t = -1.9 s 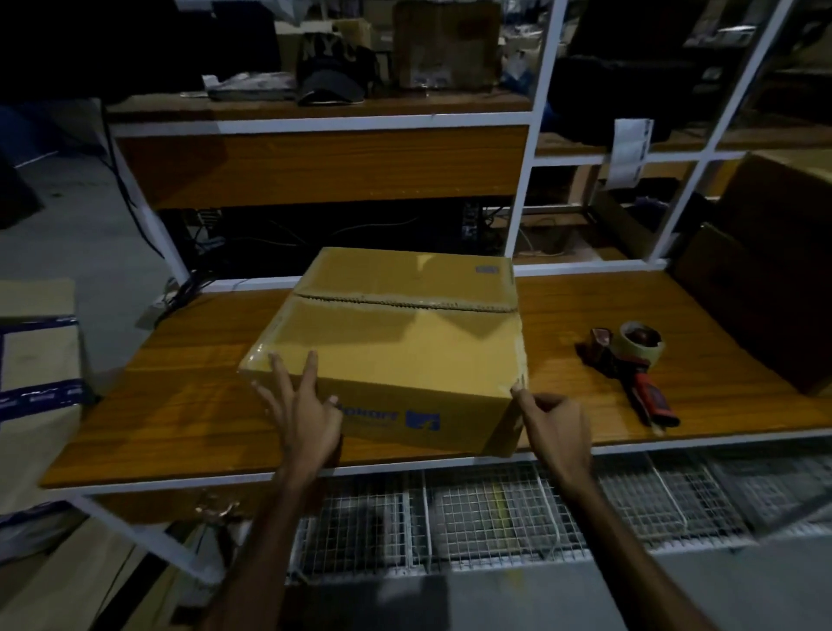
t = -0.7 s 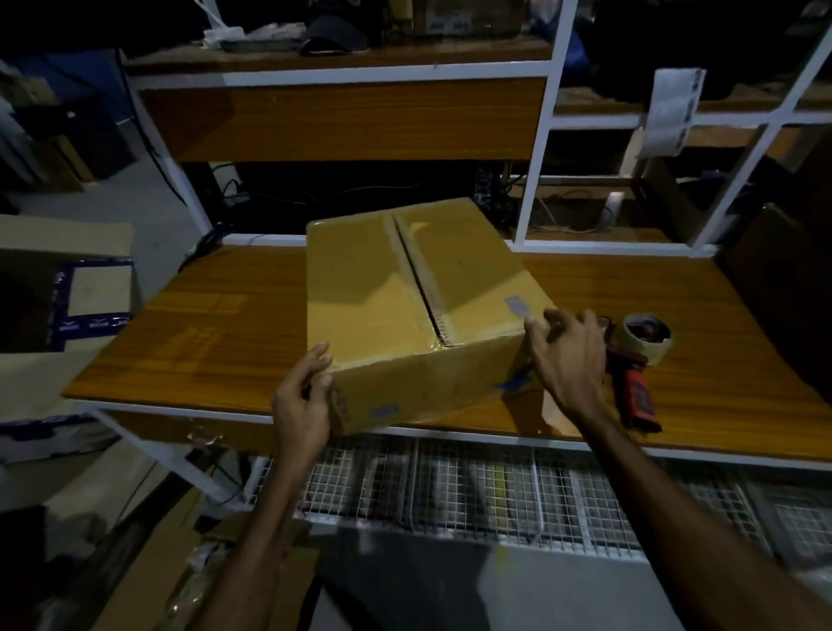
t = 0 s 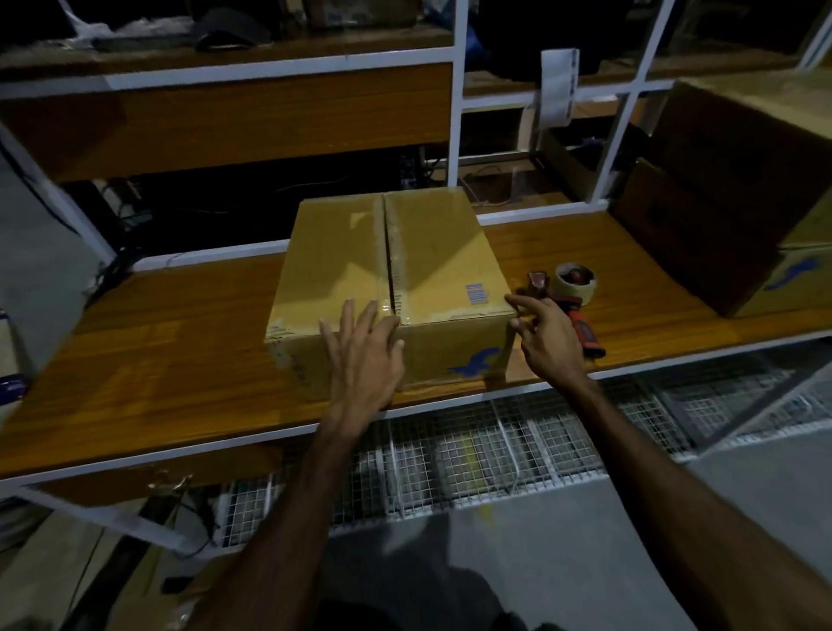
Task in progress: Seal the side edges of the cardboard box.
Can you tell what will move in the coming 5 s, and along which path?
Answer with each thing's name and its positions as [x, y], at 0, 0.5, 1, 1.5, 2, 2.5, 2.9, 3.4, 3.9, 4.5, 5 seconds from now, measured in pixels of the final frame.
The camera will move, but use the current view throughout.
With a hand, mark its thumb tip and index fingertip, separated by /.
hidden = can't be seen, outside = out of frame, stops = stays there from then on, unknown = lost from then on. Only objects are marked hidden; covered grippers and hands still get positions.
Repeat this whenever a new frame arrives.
red and black tape dispenser with tape roll: [568, 302] [568, 302] [566, 298] [571, 258] [563, 227] [498, 227] [443, 227] [340, 240] [347, 232] [374, 272] [372, 284]
left hand: [400, 342]/[398, 319] [489, 317]/[489, 298] [527, 280]/[523, 274] [520, 237]/[519, 261] [513, 216]/[513, 251] [422, 276]/[440, 269] [378, 271]/[383, 278] [282, 310]/[281, 302] [231, 338]/[231, 346] [275, 350]/[280, 357] [285, 348]/[288, 368]
right hand: [514, 317]/[508, 294] [566, 306]/[565, 302] [556, 314]/[558, 314] [561, 284]/[567, 267] [544, 271]/[551, 248] [483, 277]/[487, 250] [433, 281]/[430, 254] [353, 288]/[348, 272] [362, 275]/[358, 257] [392, 307]/[384, 289] [395, 313]/[384, 299]

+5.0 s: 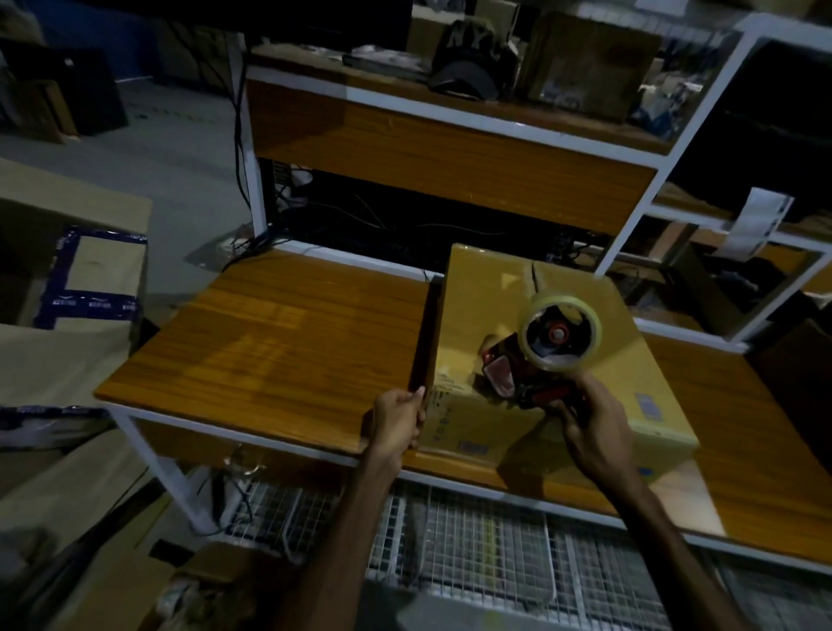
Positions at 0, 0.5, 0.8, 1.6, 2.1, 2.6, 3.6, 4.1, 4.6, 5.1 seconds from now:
red and black tape dispenser with tape roll: [541, 363] [540, 364] [538, 363] [677, 394] [721, 403] [728, 411] [742, 454] [723, 444] [727, 426] [767, 444]
left hand: [421, 388]/[420, 411] [443, 418]/[431, 381] [447, 399]/[450, 386] [438, 404]/[450, 388] [481, 423]/[488, 401] [642, 447]/[657, 435] [627, 446]/[642, 431] [627, 446]/[637, 426] [635, 444]/[643, 425] [611, 442]/[625, 433]
right hand: [555, 402]/[552, 384] [553, 402]/[551, 383] [551, 403]/[549, 382] [697, 434]/[696, 411] [735, 443]/[735, 426] [730, 453]/[738, 437] [783, 494]/[771, 457] [757, 483]/[744, 448] [765, 465]/[755, 434] [784, 496]/[789, 458]

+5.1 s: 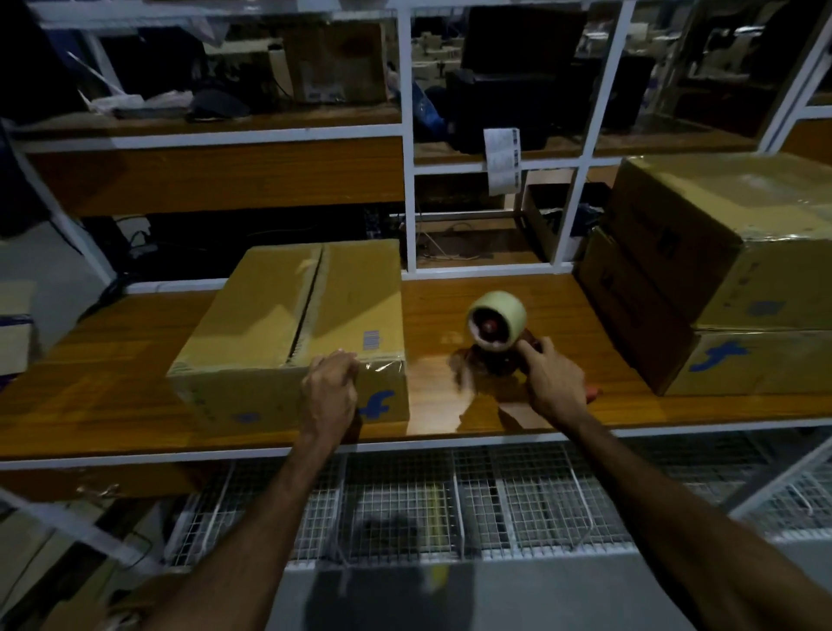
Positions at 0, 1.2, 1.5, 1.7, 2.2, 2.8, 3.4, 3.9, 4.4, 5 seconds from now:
red and black tape dispenser with tape roll: [504, 342] [497, 364] stops
left hand: [344, 376]/[354, 365] [386, 375]/[388, 357] [384, 372]/[388, 356] [381, 373]/[388, 357] [371, 375]/[385, 352] [359, 381]/[380, 353] [352, 387]/[379, 355] [165, 400]/[170, 358] [180, 392]/[180, 362] [179, 391]/[181, 381]
right hand: [521, 381]/[517, 348] [433, 358]/[431, 354] [404, 385]/[407, 377] [398, 381]/[407, 377] [396, 378]/[405, 347] [391, 369]/[390, 370] [426, 392]/[420, 374] [345, 343]/[336, 341] [200, 356]/[194, 356] [186, 375]/[199, 361]

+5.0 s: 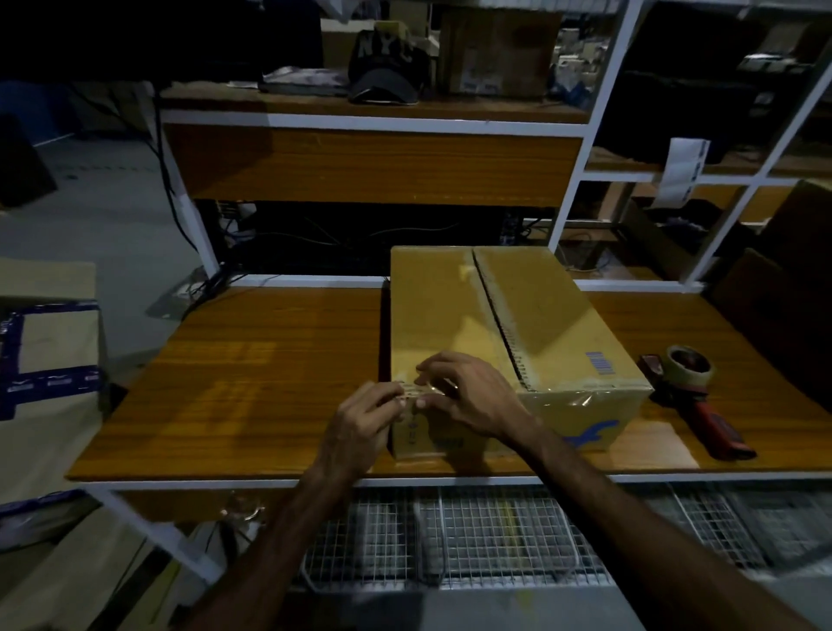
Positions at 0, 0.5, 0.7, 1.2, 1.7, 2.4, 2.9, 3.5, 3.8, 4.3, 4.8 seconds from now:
left hand: [394, 412]/[402, 401] [409, 399]/[399, 394] [405, 399]/[406, 395] [402, 398]/[406, 391] [391, 405]/[404, 389] [391, 416]/[399, 388] [549, 394]/[532, 367] [493, 297]/[489, 280] [478, 264]/[462, 245] [485, 261]/[465, 252] [443, 255]/[436, 268]
right hand: [416, 396]/[418, 379] [418, 397]/[419, 381] [445, 398]/[447, 385] [602, 393]/[607, 384] [630, 389]/[628, 371] [621, 399]/[624, 366] [614, 393]/[603, 373] [513, 338]/[513, 343] [500, 333]/[506, 336] [499, 297]/[498, 308] [478, 262]/[474, 254]

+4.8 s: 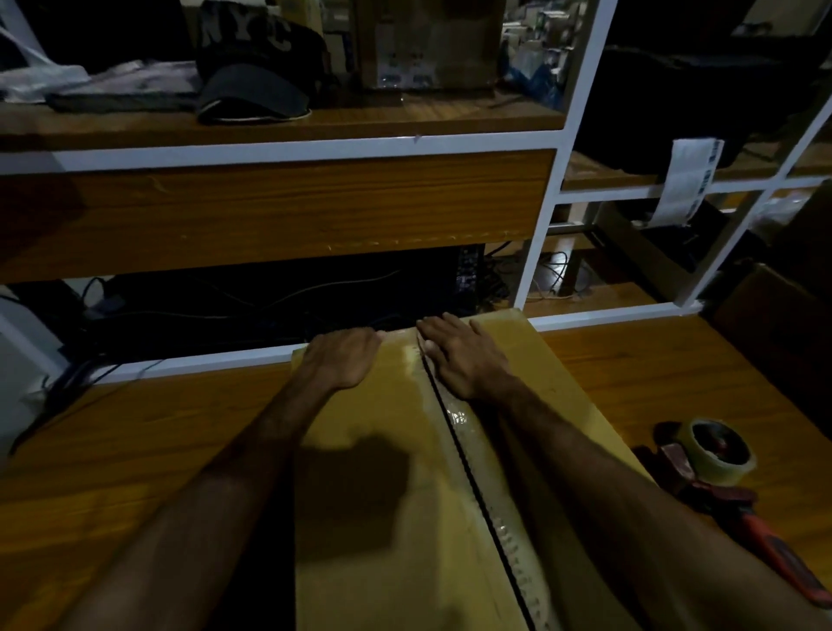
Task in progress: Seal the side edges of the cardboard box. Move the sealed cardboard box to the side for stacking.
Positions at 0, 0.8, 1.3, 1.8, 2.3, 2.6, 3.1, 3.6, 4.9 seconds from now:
yellow-brown cardboard box with blue logo: [468, 488] [478, 531] [526, 588] [535, 626] outside outside outside outside outside
left hand: [378, 330]/[372, 343] [351, 487]/[313, 444] outside outside outside outside unknown
right hand: [427, 339]/[422, 319] [564, 428]/[558, 399] [729, 591]/[689, 529] outside/[704, 576] outside outside unknown

